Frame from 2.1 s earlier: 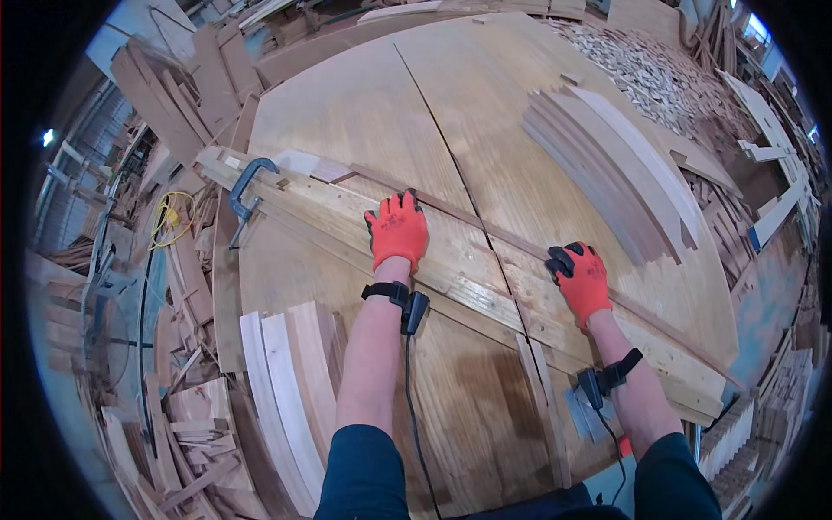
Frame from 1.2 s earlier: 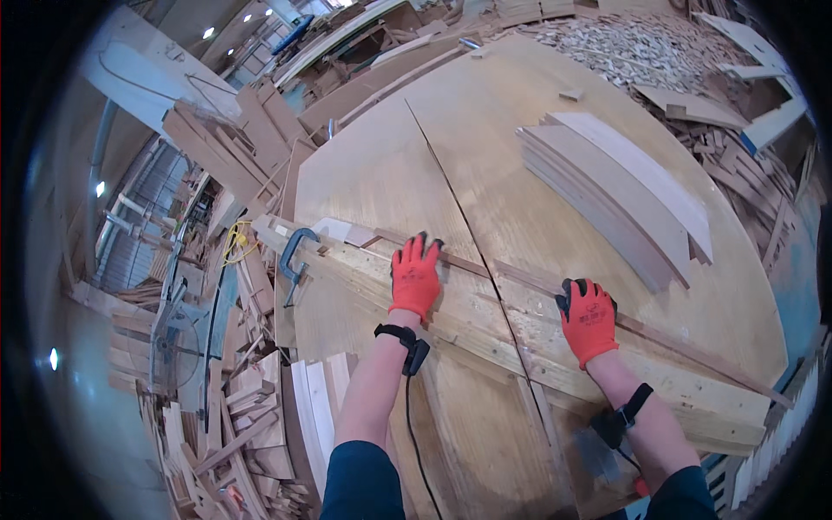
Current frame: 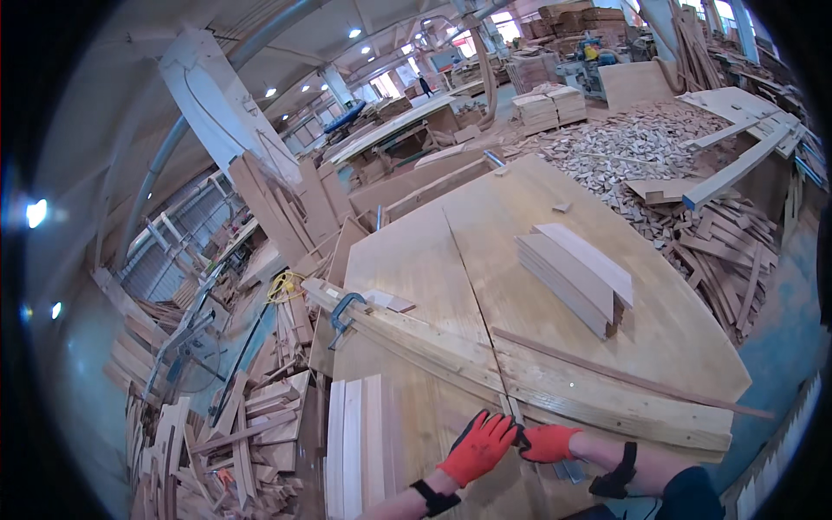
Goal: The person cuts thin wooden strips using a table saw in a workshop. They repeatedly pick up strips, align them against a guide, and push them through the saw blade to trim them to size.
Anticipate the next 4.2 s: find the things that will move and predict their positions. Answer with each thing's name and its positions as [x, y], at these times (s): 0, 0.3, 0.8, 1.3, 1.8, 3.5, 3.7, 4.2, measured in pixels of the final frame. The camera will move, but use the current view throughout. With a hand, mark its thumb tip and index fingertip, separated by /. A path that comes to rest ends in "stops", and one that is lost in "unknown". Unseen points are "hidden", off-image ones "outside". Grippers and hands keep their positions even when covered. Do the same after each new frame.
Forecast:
long thin wooden strip: [630, 378] [630, 378] [628, 383] [639, 390] [620, 419] hidden hidden hidden
long thin wooden strip: [630, 378] [630, 378] [628, 383] [640, 390] [616, 423] hidden hidden hidden
short wooden strip offcut: [501, 433] [534, 263] hidden hidden hidden hidden hidden hidden
left hand: [506, 447]/[513, 427] [483, 508]/[470, 485] outside outside/[495, 499] outside/[493, 508] [721, 459]/[716, 456] [734, 452]/[729, 450] [725, 447]/[720, 438]
right hand: [521, 455]/[525, 447] [551, 300]/[560, 294] [655, 388]/[669, 371] [652, 395]/[660, 383] [644, 433]/[646, 417] unknown

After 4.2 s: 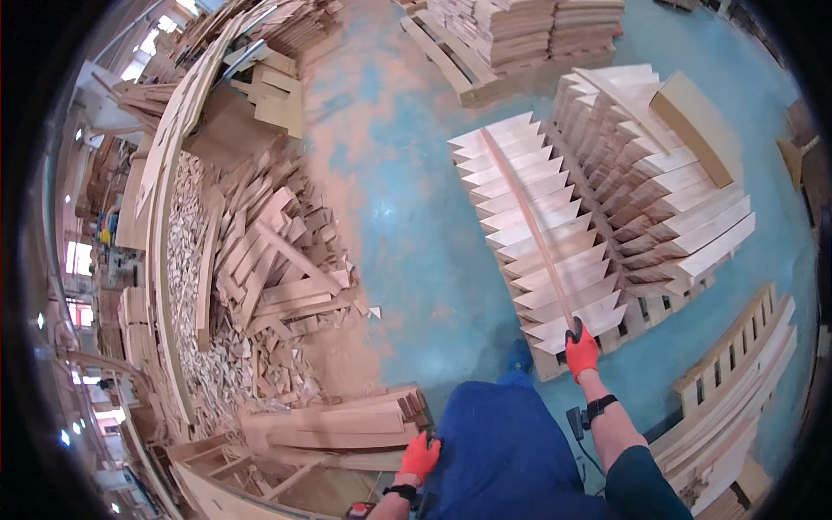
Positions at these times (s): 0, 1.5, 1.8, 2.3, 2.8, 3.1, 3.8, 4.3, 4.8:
long thin wooden strip: [534, 227] [521, 233] [524, 238] [524, 238] [521, 244] [527, 257] hidden hidden hidden
long thin wooden strip: [534, 227] [533, 223] [544, 219] [561, 212] [568, 245] stops
left hand: [439, 441]/[428, 432] [485, 425]/[477, 413] [487, 423]/[480, 413] [486, 423]/[478, 412] [484, 422]/[476, 413] [486, 419]/[480, 410] [391, 432]/[382, 428] [363, 472]/[362, 467] [321, 504]/[320, 509]
right hand: [569, 335]/[578, 319] [564, 333]/[573, 325] [577, 333]/[585, 325] [597, 319]/[606, 313] [552, 338]/[562, 330] [562, 338]/[571, 332] [529, 291]/[521, 285] [413, 299]/[404, 293] [279, 345]/[278, 346]

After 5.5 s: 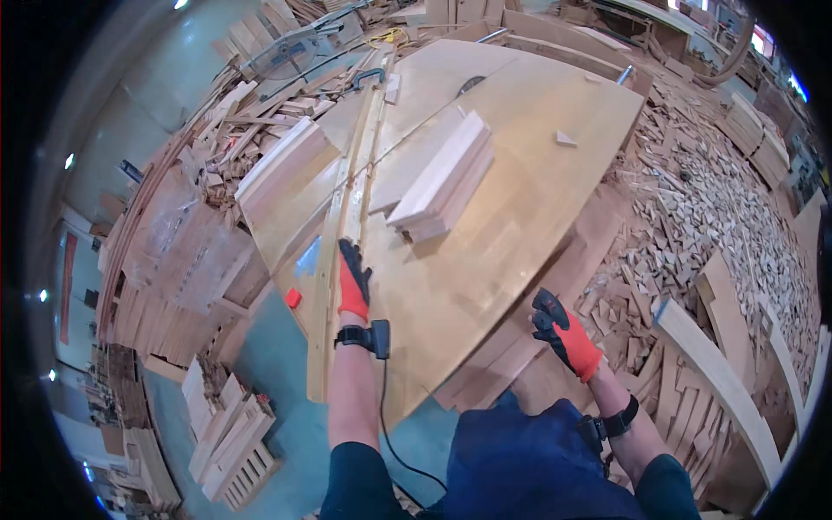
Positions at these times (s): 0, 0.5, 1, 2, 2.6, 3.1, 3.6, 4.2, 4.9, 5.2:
stack of angle-cut boards: [437, 175] [437, 174] [453, 194] [519, 274] [528, 300] [485, 358] [448, 503] outside outside outside
left hand: [336, 250]/[343, 242] [361, 230]/[377, 224] [376, 237]/[405, 236] [499, 314]/[501, 310] [501, 339]/[507, 329] [492, 401]/[459, 399] [471, 518]/[461, 508] outside outside outside
right hand: [538, 322]/[536, 298] [481, 242]/[474, 231] [500, 184]/[498, 179] [562, 272]/[551, 260] [576, 312]/[564, 296] [527, 322]/[513, 336] [443, 495]/[448, 494] outside outside outside

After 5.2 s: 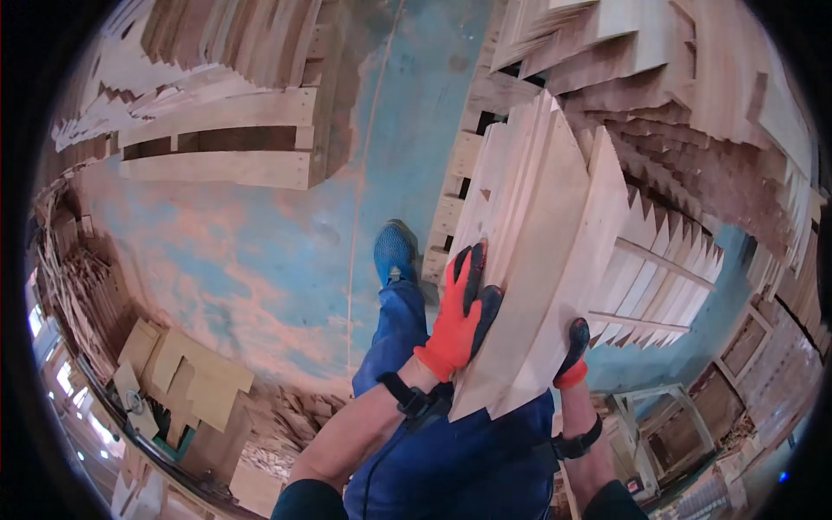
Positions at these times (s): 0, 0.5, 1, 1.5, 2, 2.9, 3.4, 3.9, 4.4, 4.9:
stack of angle-cut boards: [539, 260] [551, 253] [544, 258] [549, 239] [551, 232] [570, 260] [545, 251] [548, 269] [550, 268] [553, 258]
left hand: [495, 297]/[480, 248] [478, 301]/[468, 255] [473, 250]/[467, 219] [496, 254]/[475, 220] [492, 251]/[473, 213] [436, 320]/[471, 331] [457, 309]/[485, 307] [460, 315]/[474, 322] [438, 309]/[440, 307] [489, 251]/[469, 228]
right hand: [575, 325]/[555, 310] [555, 327]/[552, 313] [591, 274]/[608, 248] unknown

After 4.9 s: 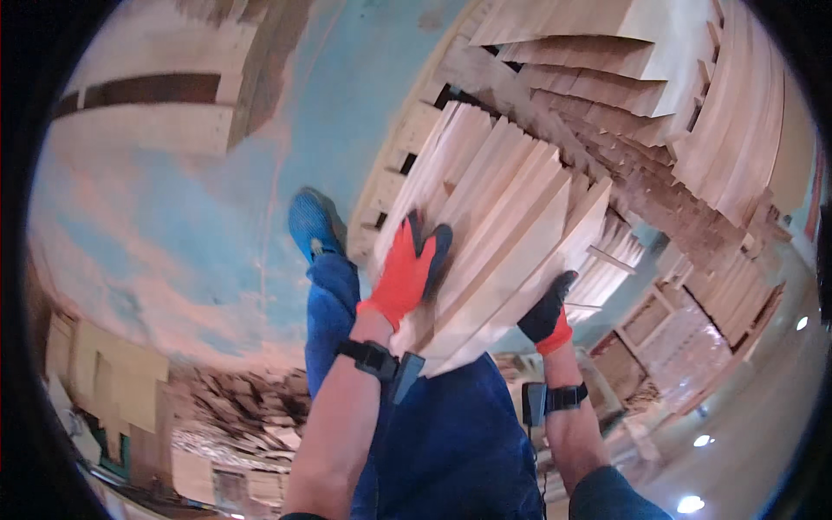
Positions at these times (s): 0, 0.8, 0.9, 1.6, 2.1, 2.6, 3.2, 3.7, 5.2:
long thin wooden strip: [587, 294] [587, 294] [587, 294] [587, 294] [587, 294] [587, 294] [587, 294] [547, 310] [520, 241]
stack of angle-cut boards: [501, 253] [467, 247] [459, 244] [429, 243] [428, 245] [357, 199] [357, 217] [302, 195] hidden
left hand: [438, 243]/[413, 211] [416, 239]/[421, 229] [410, 236]/[417, 230] [544, 143]/[558, 96] [515, 48]/[469, 30] [312, 264]/[303, 264] [304, 273]/[299, 271] [290, 256]/[290, 254] [523, 420]/[512, 395]
right hand: [564, 276]/[529, 258] [545, 251]/[489, 242] [542, 250]/[484, 241] [416, 318]/[383, 297] [446, 324]/[450, 308] [426, 313]/[433, 283] [449, 312]/[450, 289] [501, 298]/[486, 306] [473, 451]/[459, 442]

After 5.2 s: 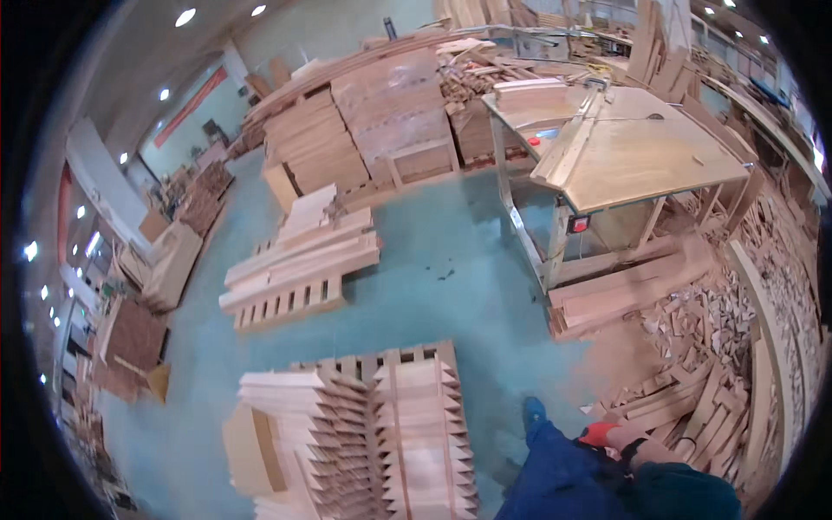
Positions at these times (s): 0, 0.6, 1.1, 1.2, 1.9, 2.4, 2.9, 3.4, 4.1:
pale rectangular plank: hidden hidden hidden hidden [531, 90] [531, 90] [531, 90] [535, 89] [570, 122]
left hand: [454, 517]/[453, 517] [466, 425]/[467, 426] [436, 360]/[437, 368] [432, 355]/[433, 364] [402, 240]/[399, 246] [414, 196]/[412, 202] [479, 92]/[481, 91] [514, 98]/[510, 92] [539, 113]/[540, 126]
right hand: [572, 440]/[582, 436] [570, 328]/[574, 334] [539, 291]/[541, 294] [536, 285]/[539, 289] [486, 205]/[492, 214] [497, 186]/[503, 196] [489, 182]/[489, 191] [505, 159]/[510, 162] [564, 114]/[566, 120]

